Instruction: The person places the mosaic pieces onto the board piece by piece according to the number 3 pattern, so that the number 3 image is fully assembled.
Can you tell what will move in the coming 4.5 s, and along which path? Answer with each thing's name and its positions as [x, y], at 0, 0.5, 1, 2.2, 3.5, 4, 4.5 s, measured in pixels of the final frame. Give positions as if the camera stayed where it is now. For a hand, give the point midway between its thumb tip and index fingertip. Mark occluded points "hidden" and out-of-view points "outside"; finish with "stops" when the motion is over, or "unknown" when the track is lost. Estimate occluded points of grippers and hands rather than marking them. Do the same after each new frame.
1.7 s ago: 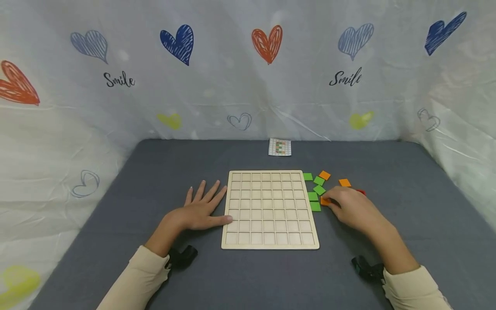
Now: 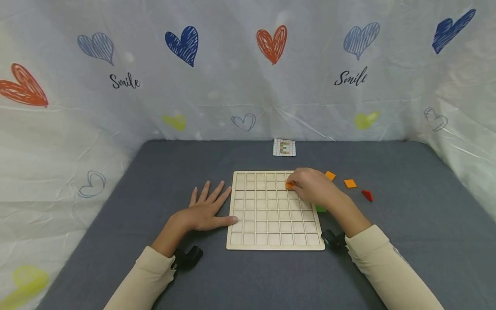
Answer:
green square tile: [313, 177] [313, 177] [313, 177] [313, 177] [312, 177] [312, 175] [301, 174]
right hand: [288, 188] [285, 189] [286, 189] [319, 178] [311, 176] [310, 174] [296, 175]

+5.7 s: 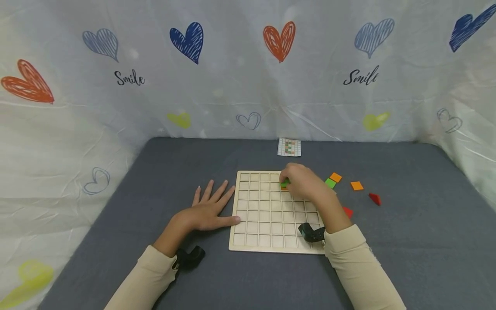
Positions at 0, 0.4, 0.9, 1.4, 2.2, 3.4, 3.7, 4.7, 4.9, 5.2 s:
green square tile: [285, 184] [280, 186] [277, 186] stops
red quarter-circle tile: [375, 199] [375, 199] [375, 199] [375, 199] [375, 199] [375, 199] [375, 199] [375, 199] [377, 203] [379, 209]
right hand: [284, 185] [281, 188] [277, 188] [274, 187] [298, 180] [323, 179] [324, 179] [375, 190] [372, 201] [372, 205]

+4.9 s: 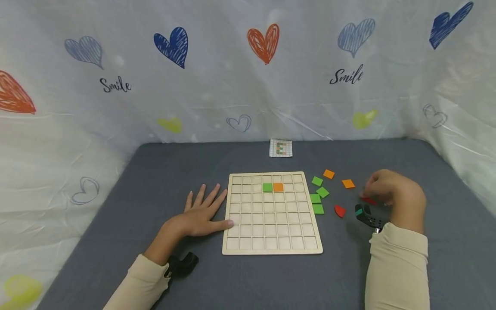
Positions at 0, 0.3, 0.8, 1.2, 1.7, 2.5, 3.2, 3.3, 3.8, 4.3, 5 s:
red quarter-circle tile: [367, 200] [369, 205] [358, 193] [349, 183] [339, 172] [299, 174] [275, 185] [272, 186] [264, 189] [259, 189] [256, 189]
right hand: [362, 198] [363, 202] [359, 192] [350, 184] [334, 178] [294, 177] [275, 188] [275, 189] [265, 189] [260, 190] [256, 191]

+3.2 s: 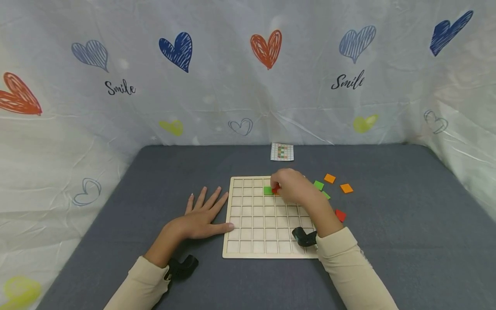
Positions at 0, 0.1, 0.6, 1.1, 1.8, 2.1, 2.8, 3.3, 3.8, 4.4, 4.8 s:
red quarter-circle tile: [276, 189] [274, 190] [265, 192] [260, 192] [257, 192] [255, 194] [259, 191] stops
right hand: [276, 191] [276, 192] [266, 192] [261, 192] [258, 194] [254, 199] [260, 191] [257, 195] [256, 196] [294, 178] [300, 179]

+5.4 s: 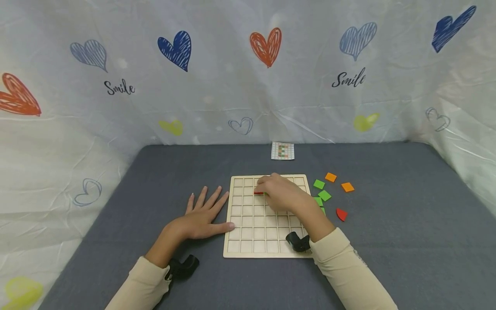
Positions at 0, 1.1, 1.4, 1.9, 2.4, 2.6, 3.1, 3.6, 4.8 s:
green square tile: [319, 184] [316, 185] [316, 184] [309, 183] [290, 183] [284, 186] [270, 192] [263, 198] [259, 200]
right hand: [259, 193] [314, 185] [313, 184] [308, 182] [289, 184] [282, 188] [271, 195] [261, 200] [269, 188]

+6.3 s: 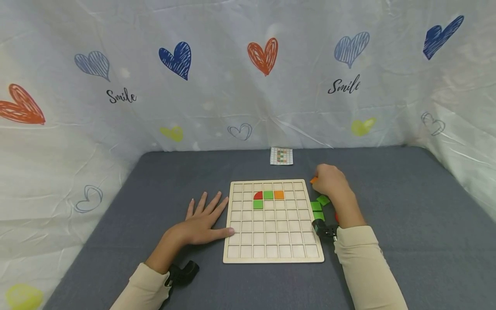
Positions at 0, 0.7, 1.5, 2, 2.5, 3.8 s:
orange square tile: [314, 180] [308, 180] [286, 184] [276, 199] [266, 211] [258, 214]
right hand: [318, 184] [308, 181] [285, 187] [277, 203] [271, 213] [259, 216]

